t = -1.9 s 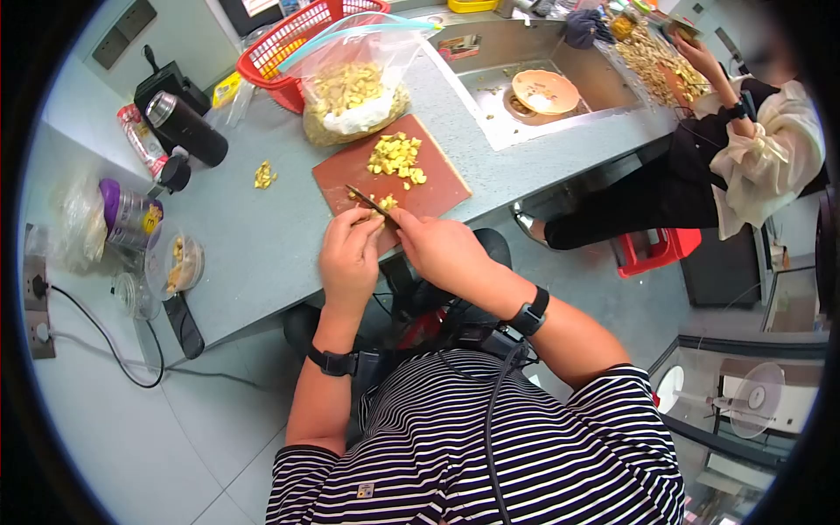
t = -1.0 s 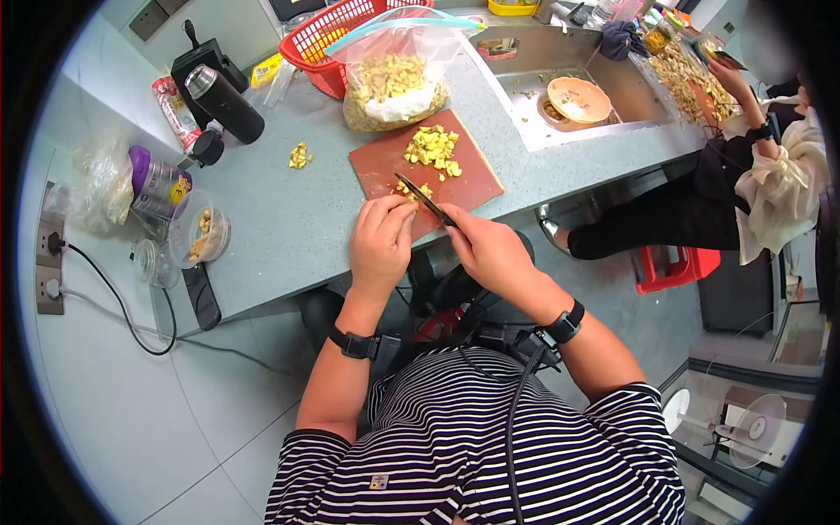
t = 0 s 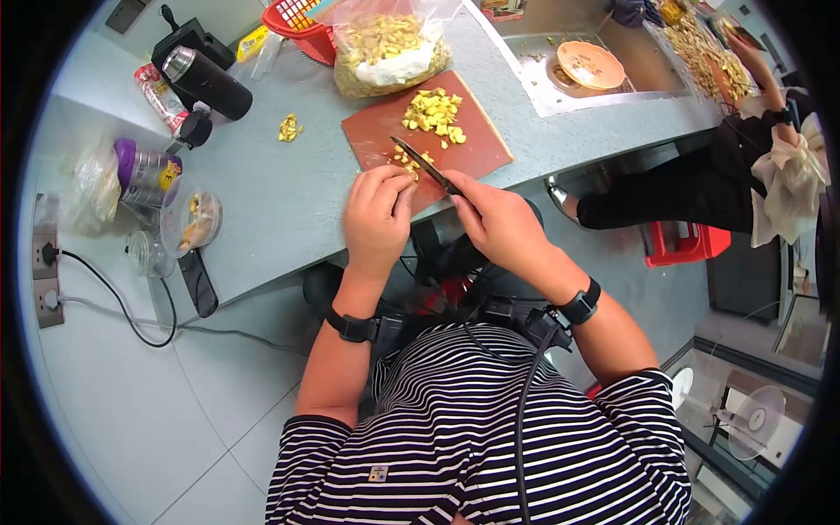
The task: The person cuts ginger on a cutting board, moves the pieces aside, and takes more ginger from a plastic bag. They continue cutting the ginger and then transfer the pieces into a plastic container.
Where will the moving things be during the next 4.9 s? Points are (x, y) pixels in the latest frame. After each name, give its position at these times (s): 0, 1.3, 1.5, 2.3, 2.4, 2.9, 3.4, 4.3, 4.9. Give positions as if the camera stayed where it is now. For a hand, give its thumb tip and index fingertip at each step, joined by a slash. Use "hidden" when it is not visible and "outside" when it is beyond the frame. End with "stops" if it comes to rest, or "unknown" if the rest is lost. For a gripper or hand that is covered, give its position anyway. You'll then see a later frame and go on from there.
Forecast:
small black knife: (428, 168) (415, 170) (409, 166) (408, 165) (413, 164) (424, 170) stops
right hand: (453, 204)/(446, 175) (447, 203)/(440, 177) (442, 201)/(435, 175) (435, 196)/(429, 174) (438, 196)/(434, 172) (448, 201)/(444, 178) (449, 206)/(442, 181) (448, 207)/(440, 179) (455, 209)/(448, 185)

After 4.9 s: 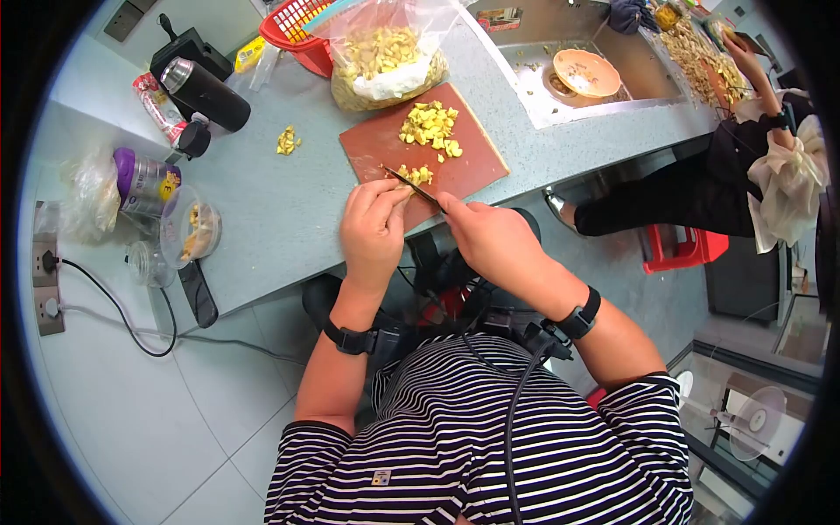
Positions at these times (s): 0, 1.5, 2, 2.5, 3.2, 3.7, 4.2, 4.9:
small black knife: (417, 189) (422, 193) (405, 182) (430, 170) (432, 185) (430, 200) stops
small bunch of chopped ginger: (417, 175) (417, 175) (417, 175) (435, 161) stops
right hand: (451, 223)/(445, 199) (453, 229)/(448, 204) (435, 215)/(429, 190) (457, 200)/(456, 179) (459, 219)/(456, 196) (459, 232)/(453, 206) stops

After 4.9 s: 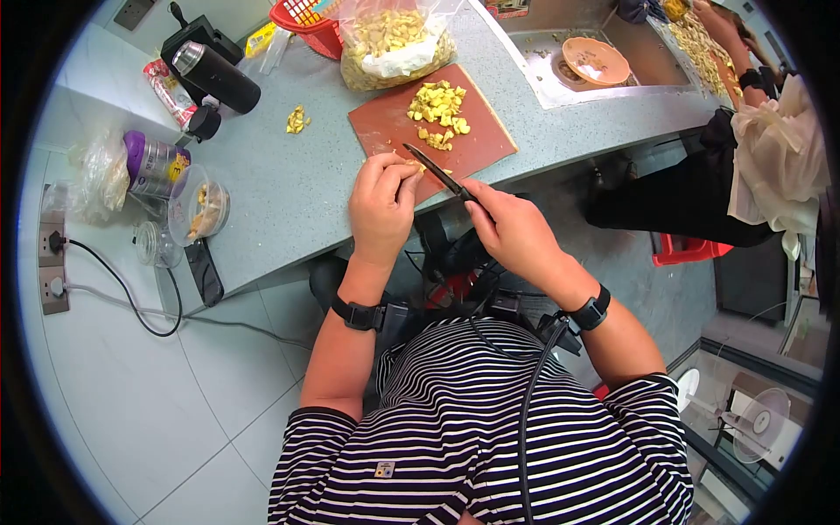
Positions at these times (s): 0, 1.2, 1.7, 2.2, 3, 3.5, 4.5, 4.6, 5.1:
small black knife: (438, 173) (408, 154) (426, 167) (429, 170) (421, 153) (445, 169) (437, 169) (436, 169) (426, 165)
right hand: (468, 208)/(462, 182) (438, 187)/(434, 164) (453, 200)/(450, 179) (459, 204)/(457, 181) (445, 186)/(439, 166) (475, 201)/(469, 179) (466, 205)/(452, 171) stops

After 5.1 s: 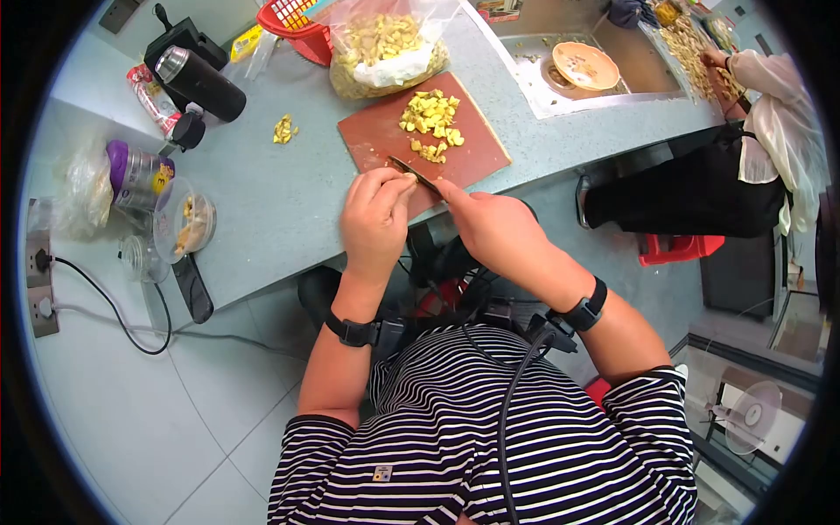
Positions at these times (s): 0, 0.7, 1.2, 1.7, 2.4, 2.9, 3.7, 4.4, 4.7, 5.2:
small black knife: (420, 179) (415, 177) (419, 183) (402, 170) (416, 171) (419, 181) (413, 173) (417, 181) (407, 174) (414, 167)
right hand: (457, 215)/(442, 185) (445, 210)/(432, 177) (454, 223)/(433, 183) (437, 212)/(419, 174) (442, 206)/(430, 171) (448, 215)/(433, 181) (441, 206)/(426, 175) (448, 218)/(437, 186) (442, 212)/(428, 182) (441, 198)/(432, 170)

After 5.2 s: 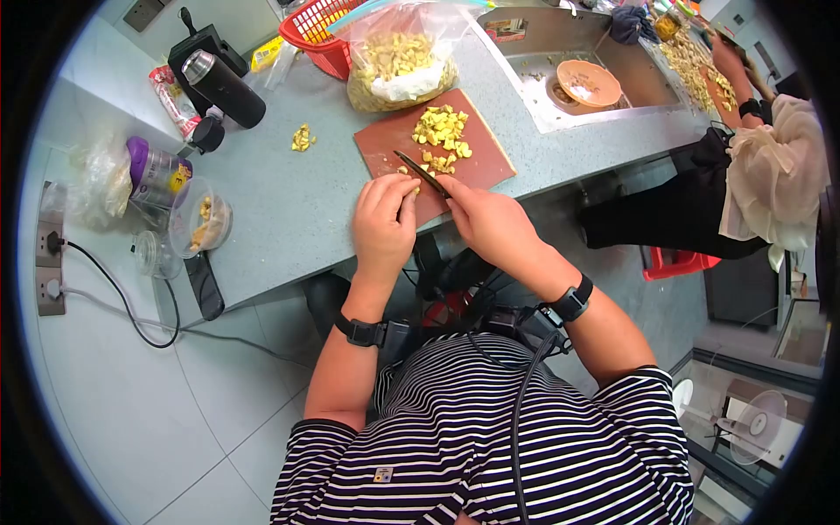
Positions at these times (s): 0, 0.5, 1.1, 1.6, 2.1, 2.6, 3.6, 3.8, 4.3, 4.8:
small black knife: (425, 176) (438, 178) (433, 178) (436, 176) (428, 188) (434, 194) (424, 185) (429, 189) (428, 191) (407, 180)
right hand: (450, 205)/(442, 179) (465, 208)/(455, 183) (462, 203)/(454, 179) (460, 201)/(455, 180) (457, 217)/(446, 187) (463, 228)/(448, 192) (448, 218)/(437, 186) (456, 224)/(443, 192) (457, 225)/(445, 194) (441, 216)/(429, 184)

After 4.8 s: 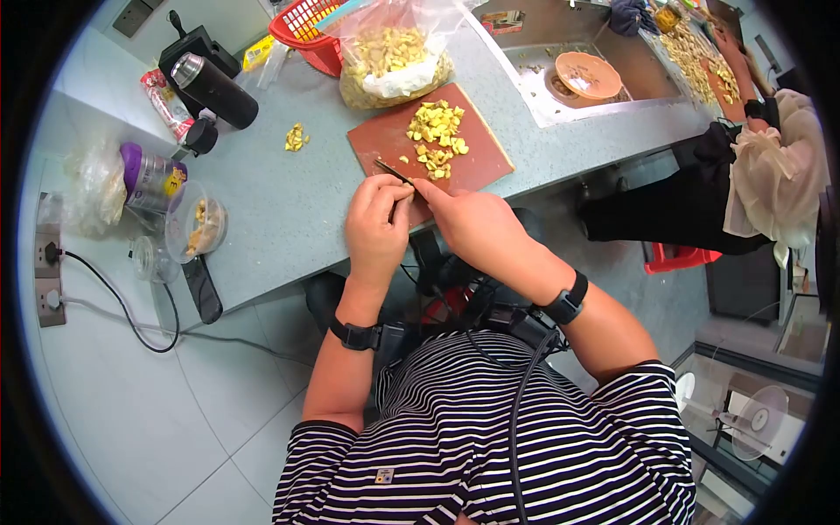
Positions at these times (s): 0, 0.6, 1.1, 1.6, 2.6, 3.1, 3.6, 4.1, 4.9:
small black knife: (402, 179) (421, 186) (427, 192) (421, 187) (428, 183) (424, 189) stops
right hand: (437, 215)/(424, 182) (451, 220)/(437, 188) (455, 226)/(444, 195) (455, 222)/(440, 192) (454, 219)/(440, 183) (453, 224)/(439, 190) (452, 222)/(442, 189) (454, 224)/(443, 192) (455, 221)/(446, 196)

